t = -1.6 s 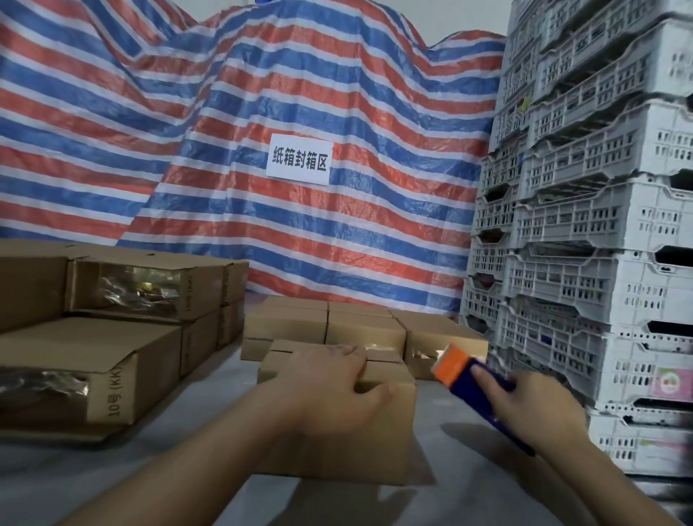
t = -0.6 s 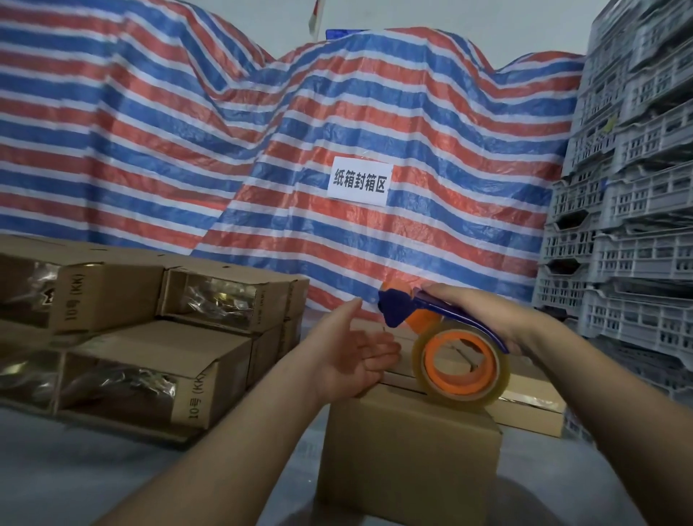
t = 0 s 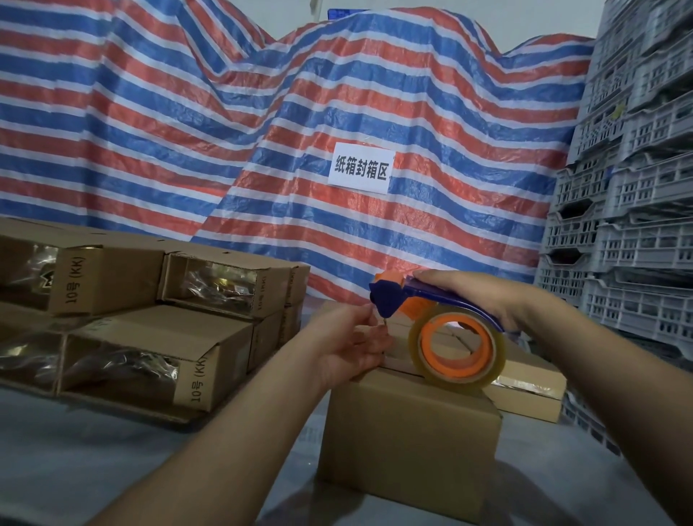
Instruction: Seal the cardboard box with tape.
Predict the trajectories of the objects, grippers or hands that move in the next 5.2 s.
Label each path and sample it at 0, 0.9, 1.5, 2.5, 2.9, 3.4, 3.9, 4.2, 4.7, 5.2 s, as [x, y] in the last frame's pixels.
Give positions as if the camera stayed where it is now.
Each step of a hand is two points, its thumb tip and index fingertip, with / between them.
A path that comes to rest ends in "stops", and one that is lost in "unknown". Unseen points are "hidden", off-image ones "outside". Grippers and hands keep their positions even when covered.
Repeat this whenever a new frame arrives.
blue and orange tape dispenser: [444, 330] [437, 345] [418, 349] [422, 347] [422, 348] [478, 357] [496, 356] [515, 355] [559, 378] [614, 380]
left hand: [381, 320]/[383, 323] [333, 348]/[341, 352] [328, 363]/[323, 370] [327, 339]/[323, 349] [350, 345]/[350, 348] [354, 351]/[365, 357] [397, 371]/[391, 354] [396, 378]/[380, 349] [434, 371]/[399, 355] [461, 418]/[431, 368]
right hand: [413, 274]/[413, 305] [383, 300]/[390, 311] [384, 319]/[383, 323] [393, 333]/[370, 322] [376, 313]/[383, 321] [415, 317]/[443, 333] [426, 330]/[429, 333] [435, 308]/[448, 325] [469, 336]/[482, 345] [508, 326]/[526, 353]

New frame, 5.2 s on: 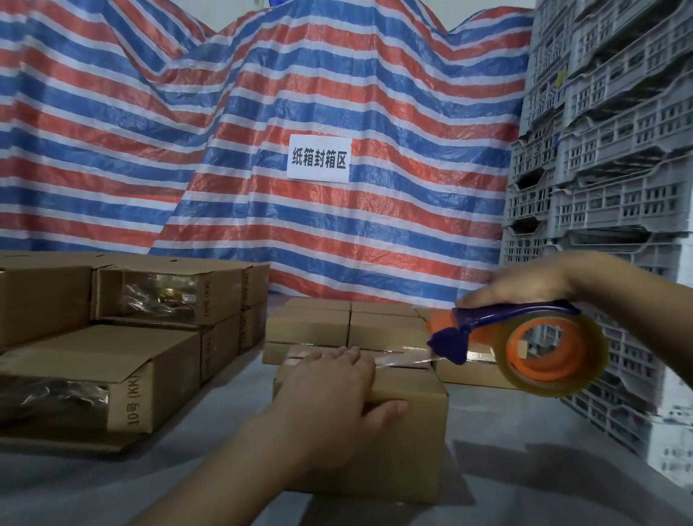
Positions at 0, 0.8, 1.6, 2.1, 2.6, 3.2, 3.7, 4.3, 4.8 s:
blue and orange tape dispenser: [524, 345] [571, 357] [531, 424] [566, 451] stops
small brown cardboard box: [363, 425] [352, 422] [353, 422] [354, 422] [352, 423] [353, 421] [358, 421] [341, 399] [324, 404]
left hand: [405, 402]/[379, 354] [457, 407]/[433, 359] [458, 404]/[443, 360] [458, 404]/[442, 362] [456, 405]/[435, 355] [316, 325]/[313, 311] [286, 353]/[288, 347] [296, 324]/[298, 348] [288, 344]/[281, 374]
right hand: [450, 301]/[474, 326] [497, 307]/[528, 343] [494, 393]/[537, 403] [493, 346]/[506, 364] [416, 325]/[406, 328] [414, 355]/[417, 336] [425, 349]/[394, 381] [405, 334]/[380, 365] [376, 339]/[374, 384]

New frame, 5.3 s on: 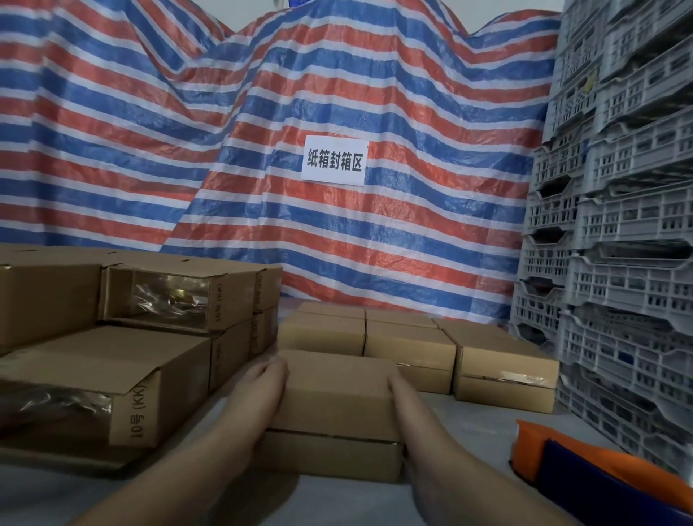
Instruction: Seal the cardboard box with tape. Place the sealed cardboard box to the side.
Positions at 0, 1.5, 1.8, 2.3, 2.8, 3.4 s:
small brown cardboard box: [330, 414] [317, 370] [283, 366] stops
small brown cardboard box: [43, 304] [43, 304] [43, 304] [27, 309] [37, 295] [239, 292]
left hand: [280, 355]/[286, 360] [285, 320]/[289, 292] [60, 179]/[80, 181] outside outside [110, 173]/[124, 183]
right hand: [388, 375]/[373, 384] [360, 341]/[362, 346] [246, 250]/[247, 242] outside outside [234, 203]/[224, 210]

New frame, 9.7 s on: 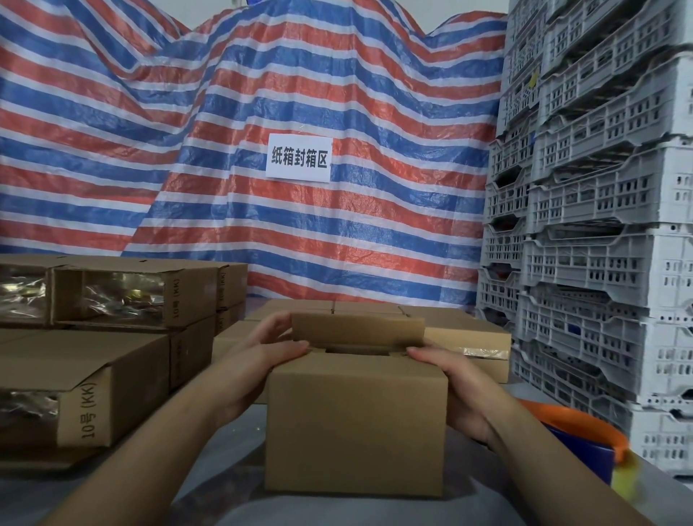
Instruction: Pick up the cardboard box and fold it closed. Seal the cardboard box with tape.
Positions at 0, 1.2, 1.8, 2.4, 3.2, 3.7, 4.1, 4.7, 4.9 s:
blue and orange tape dispenser: [574, 442] [574, 442] [574, 442] [541, 450] [504, 314] [392, 292] [371, 295] stops
left hand: [311, 345]/[317, 313] [316, 329]/[323, 335] [407, 391]/[391, 346] [405, 393]/[386, 345] [406, 393]/[386, 339] [327, 282]/[359, 319] [304, 259]/[334, 301] [329, 284]/[331, 292] [320, 296]/[319, 295]
right hand: [402, 351]/[383, 343] [405, 344]/[391, 345] [402, 345]/[389, 349] [489, 402]/[531, 410] [499, 263]/[497, 319] [389, 238]/[383, 282] [363, 242]/[369, 274] [362, 244]/[365, 273] [356, 246]/[359, 276]

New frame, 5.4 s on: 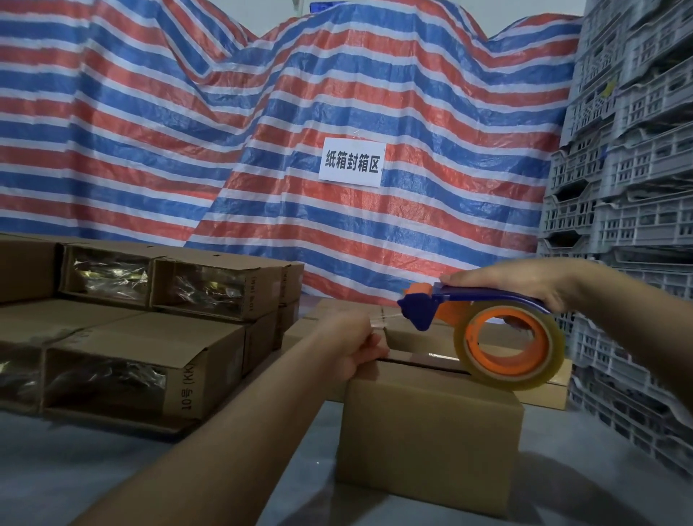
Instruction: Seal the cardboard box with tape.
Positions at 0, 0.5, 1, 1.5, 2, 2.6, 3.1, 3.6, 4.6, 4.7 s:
blue and orange tape dispenser: [489, 334] [463, 338] [455, 338] [453, 340] [453, 339] [452, 340] [539, 359] [545, 365] [652, 400] outside
left hand: [366, 335]/[377, 325] [330, 352]/[337, 349] [328, 366]/[333, 368] [345, 373]/[346, 378] [350, 373]/[348, 396] [367, 343]/[360, 360] [369, 341]/[355, 358] [456, 401]/[438, 355] [535, 424]/[503, 358] [536, 424]/[504, 357]
right hand: [442, 285]/[450, 311] [408, 293]/[411, 306] [400, 297]/[419, 318] [399, 299]/[410, 318] [407, 306]/[403, 311] [403, 313]/[404, 318] [467, 323]/[489, 345] [469, 325]/[491, 347] [551, 341]/[565, 375] [580, 337]/[597, 373]

